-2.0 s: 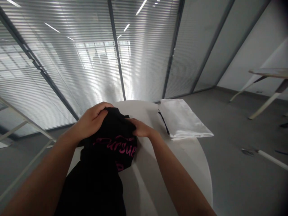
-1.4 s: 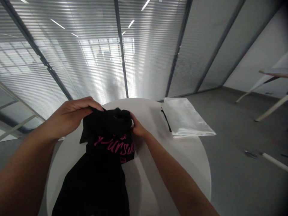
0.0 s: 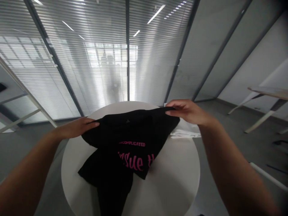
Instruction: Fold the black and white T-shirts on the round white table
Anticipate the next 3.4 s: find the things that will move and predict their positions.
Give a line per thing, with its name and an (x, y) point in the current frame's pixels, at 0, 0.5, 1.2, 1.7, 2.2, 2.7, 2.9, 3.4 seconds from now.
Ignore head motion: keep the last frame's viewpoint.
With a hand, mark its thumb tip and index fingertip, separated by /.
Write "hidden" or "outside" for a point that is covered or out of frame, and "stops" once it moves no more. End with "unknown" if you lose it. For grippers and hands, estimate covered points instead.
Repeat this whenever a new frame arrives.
black T-shirt with pink lettering: (122, 156) (128, 145) (126, 148) (125, 146) (125, 146) (133, 145) (133, 145) (131, 147)
right hand: (167, 112)/(165, 112) (159, 85)/(161, 86) (140, 141)/(142, 133) (144, 131)/(146, 127) (150, 149)/(142, 146) (166, 132)/(158, 132) (144, 130)/(141, 129) (121, 139)/(121, 131)

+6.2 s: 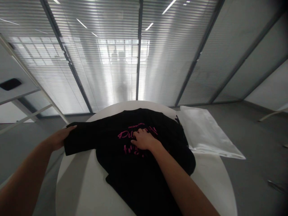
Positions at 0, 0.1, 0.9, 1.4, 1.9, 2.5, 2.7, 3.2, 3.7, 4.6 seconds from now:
black T-shirt with pink lettering: (140, 156) (140, 156) (143, 156) (142, 156) (142, 156) (143, 155) (144, 155) (141, 159) (130, 171) (131, 161)
right hand: (132, 141)/(134, 136) (132, 141)/(134, 135) (131, 140)/(134, 136) (127, 142)/(128, 135) (128, 143)/(128, 135) (151, 144)/(150, 138) (156, 150)/(149, 140) (160, 154)/(154, 145) (181, 203)/(161, 196) (166, 125)/(167, 123)

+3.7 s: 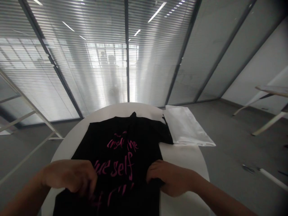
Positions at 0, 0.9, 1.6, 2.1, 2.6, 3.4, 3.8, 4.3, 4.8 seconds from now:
black T-shirt with pink lettering: (119, 168) (122, 161) (121, 160) (120, 160) (121, 161) (119, 159) (120, 159) (120, 158) (121, 158)
right hand: (163, 188)/(147, 186) (153, 123)/(154, 122) (157, 118)/(153, 113) (164, 118)/(161, 112) unknown

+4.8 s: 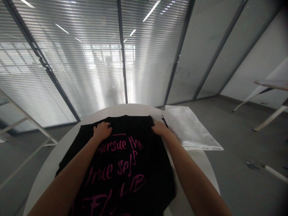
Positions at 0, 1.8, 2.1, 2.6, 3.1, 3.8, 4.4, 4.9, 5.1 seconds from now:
black T-shirt with pink lettering: (118, 167) (91, 170) (91, 174) (97, 173) (127, 159) (124, 158) (126, 162) (127, 170) (130, 174)
left hand: (112, 127)/(111, 124) (81, 131)/(79, 134) (82, 130)/(81, 132) (87, 126)/(87, 128) (112, 124)/(110, 122) (110, 151)/(109, 141) (104, 180)/(104, 156) (94, 182)/(100, 170) (95, 194)/(101, 182)
right hand: (153, 127)/(152, 127) (95, 215)/(81, 208) (119, 145)/(120, 139) (120, 141)/(117, 138) (143, 125)/(146, 117) (142, 128)/(143, 117) (154, 179)/(155, 145) (189, 148)/(175, 134) (191, 154)/(178, 145)

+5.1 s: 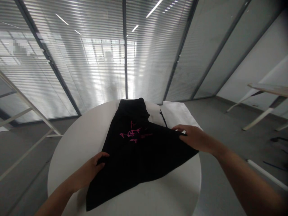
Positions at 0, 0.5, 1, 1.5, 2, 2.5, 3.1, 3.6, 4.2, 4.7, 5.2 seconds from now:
black T-shirt with pink lettering: (133, 150) (125, 148) (127, 146) (129, 154) (134, 159) (131, 159) (129, 159) (130, 147) stops
left hand: (106, 162)/(109, 156) (100, 154)/(102, 148) (121, 170)/(127, 158) (119, 158)/(120, 156) (113, 181)/(125, 177) (103, 189)/(115, 195) (115, 129)/(115, 127) (121, 120)/(119, 117) (113, 119)/(115, 117) (113, 121)/(110, 118) (113, 124)/(115, 120)
right hand: (181, 136)/(171, 130) (138, 150)/(131, 139) (159, 182)/(157, 170) (172, 171)/(169, 169) (168, 168)/(163, 167) (148, 149)/(149, 141) (129, 145)/(131, 144) (113, 164)/(115, 162) (107, 162)/(107, 162) (143, 127)/(146, 126) (147, 139)/(145, 133)

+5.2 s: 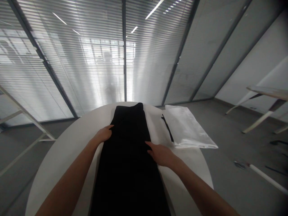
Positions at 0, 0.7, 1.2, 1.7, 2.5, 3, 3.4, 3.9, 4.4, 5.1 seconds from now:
black T-shirt with pink lettering: (128, 159) (127, 154) (128, 146) (129, 143) (129, 137) (128, 139) (128, 136) (129, 141) (128, 150) (128, 152)
left hand: (110, 132)/(113, 126) (114, 124)/(112, 124) (117, 112)/(114, 113) unknown
right hand: (150, 150)/(147, 143) (138, 131)/(137, 126) (134, 120)/(135, 115) (139, 117)/(141, 113) (142, 108)/(139, 109) (145, 105)/(145, 102) (147, 104)/(146, 100) (150, 114)/(147, 113) (142, 120)/(144, 121) (141, 118)/(141, 117)

